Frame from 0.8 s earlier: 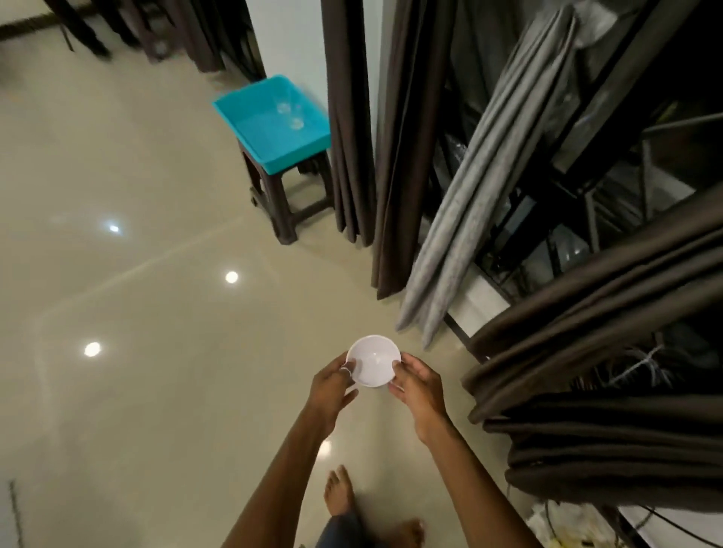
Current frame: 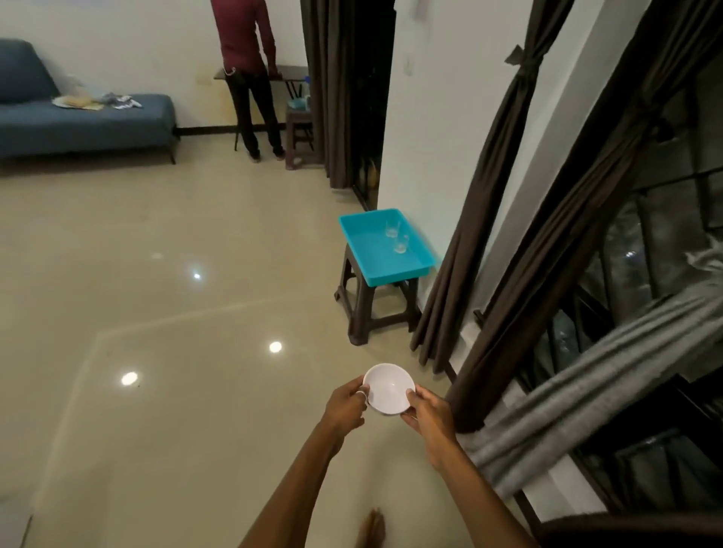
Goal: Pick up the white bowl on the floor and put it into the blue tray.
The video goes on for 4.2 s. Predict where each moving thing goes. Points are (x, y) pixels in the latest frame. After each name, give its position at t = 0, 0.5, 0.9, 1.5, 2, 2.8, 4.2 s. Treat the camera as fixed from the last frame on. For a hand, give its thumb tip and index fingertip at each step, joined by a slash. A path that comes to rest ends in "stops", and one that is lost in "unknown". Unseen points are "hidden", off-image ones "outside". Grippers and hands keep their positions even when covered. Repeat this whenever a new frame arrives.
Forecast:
small white bowl: (389, 389) (366, 304) (358, 274) (350, 228) (377, 208) (403, 220) (411, 257)
left hand: (364, 388)/(371, 377) (348, 302)/(353, 297) (342, 266)/(347, 269) (337, 218)/(340, 222) (367, 200)/(370, 204) (394, 216)/(399, 218) (405, 252)/(407, 255)
right hand: (407, 395)/(410, 386) (383, 311)/(386, 305) (372, 280)/(374, 277) (360, 231)/(366, 232) (385, 213)/(388, 215) (406, 218)/(409, 226) (411, 255)/(413, 263)

